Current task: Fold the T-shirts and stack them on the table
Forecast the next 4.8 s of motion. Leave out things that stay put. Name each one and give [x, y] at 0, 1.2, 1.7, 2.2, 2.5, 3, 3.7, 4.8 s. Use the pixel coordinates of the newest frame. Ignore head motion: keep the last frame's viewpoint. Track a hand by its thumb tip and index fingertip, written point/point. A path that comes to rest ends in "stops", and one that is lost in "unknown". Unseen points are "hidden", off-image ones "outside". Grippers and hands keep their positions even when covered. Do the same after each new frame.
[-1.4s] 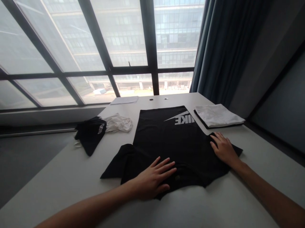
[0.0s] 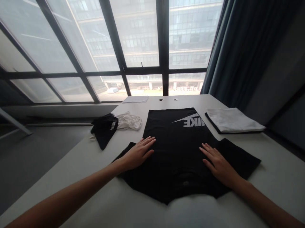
left hand: [153, 151]/[156, 139] [170, 167]/[177, 155] [170, 170]/[178, 157] [172, 173]/[179, 159] [172, 173]/[179, 159] [171, 173]/[179, 159] [168, 161]/[171, 146] [168, 166]/[175, 153]

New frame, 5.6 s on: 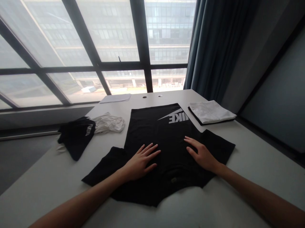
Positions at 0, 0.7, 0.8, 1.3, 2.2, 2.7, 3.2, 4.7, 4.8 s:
right hand: [187, 147]/[183, 139] [178, 102]/[172, 107] [178, 101]/[174, 105] [160, 116]/[157, 116] [183, 160]/[177, 150] [185, 155]/[179, 147] [184, 157]/[180, 145] stops

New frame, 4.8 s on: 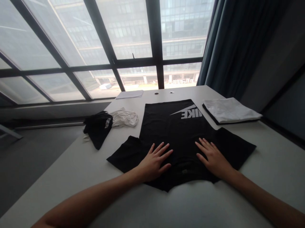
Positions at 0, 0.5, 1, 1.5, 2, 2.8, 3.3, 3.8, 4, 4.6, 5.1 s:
right hand: [197, 154]/[195, 143] [198, 153]/[194, 142] [203, 146]/[200, 140] [246, 139]/[247, 137] [240, 140]/[245, 141] [221, 144]/[215, 140] [229, 137]/[220, 135] [211, 128]/[208, 127] [212, 127]/[208, 127] [210, 129]/[209, 130] [211, 130]/[207, 129]

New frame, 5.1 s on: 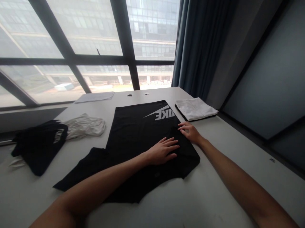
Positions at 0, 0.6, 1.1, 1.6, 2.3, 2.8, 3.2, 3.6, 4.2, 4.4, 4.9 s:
left hand: [176, 156]/[181, 147] [172, 148]/[175, 140] unknown
right hand: [181, 129]/[178, 129] [180, 132]/[174, 128] [182, 142]/[177, 134] [201, 157]/[187, 141] [196, 164]/[189, 146] [197, 172]/[189, 151] [197, 165]/[189, 148] [189, 130]/[183, 123] [183, 134]/[181, 126] [185, 131]/[183, 125] [182, 136]/[180, 127]

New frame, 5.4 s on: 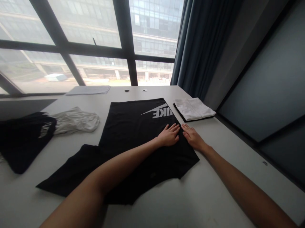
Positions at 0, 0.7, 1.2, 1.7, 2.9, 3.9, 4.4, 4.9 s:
left hand: [179, 137]/[181, 128] [179, 137]/[181, 128] [179, 137]/[182, 128] [179, 137]/[181, 128] [190, 164]/[197, 159] [190, 167]/[199, 158] [190, 158]/[195, 156] [191, 161]/[194, 158]

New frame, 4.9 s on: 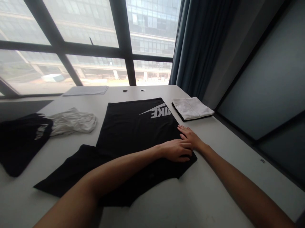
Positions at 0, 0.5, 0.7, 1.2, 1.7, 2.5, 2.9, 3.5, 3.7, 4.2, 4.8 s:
black Nike T-shirt: [139, 140] [139, 140] [139, 140] [139, 140] [139, 140] [139, 140] [139, 140] [139, 140] [139, 140] [139, 140] [134, 147]
left hand: [189, 160]/[192, 158] [190, 165]/[197, 161] [190, 167]/[197, 161] [188, 147]/[190, 146] [177, 136]/[177, 127] [178, 137]/[178, 127] [178, 138]/[179, 128] [164, 134]/[166, 126] [136, 144]/[141, 135] [63, 175]/[65, 162] [53, 181]/[42, 187]
right hand: [181, 135]/[176, 128] [181, 135]/[176, 128] [181, 135]/[176, 128] [181, 135]/[176, 128] [180, 135]/[176, 127] [181, 134]/[176, 127] [180, 135]/[176, 128] [180, 137]/[176, 130] [179, 138]/[176, 131] [180, 135]/[177, 126] [127, 159]/[121, 151]

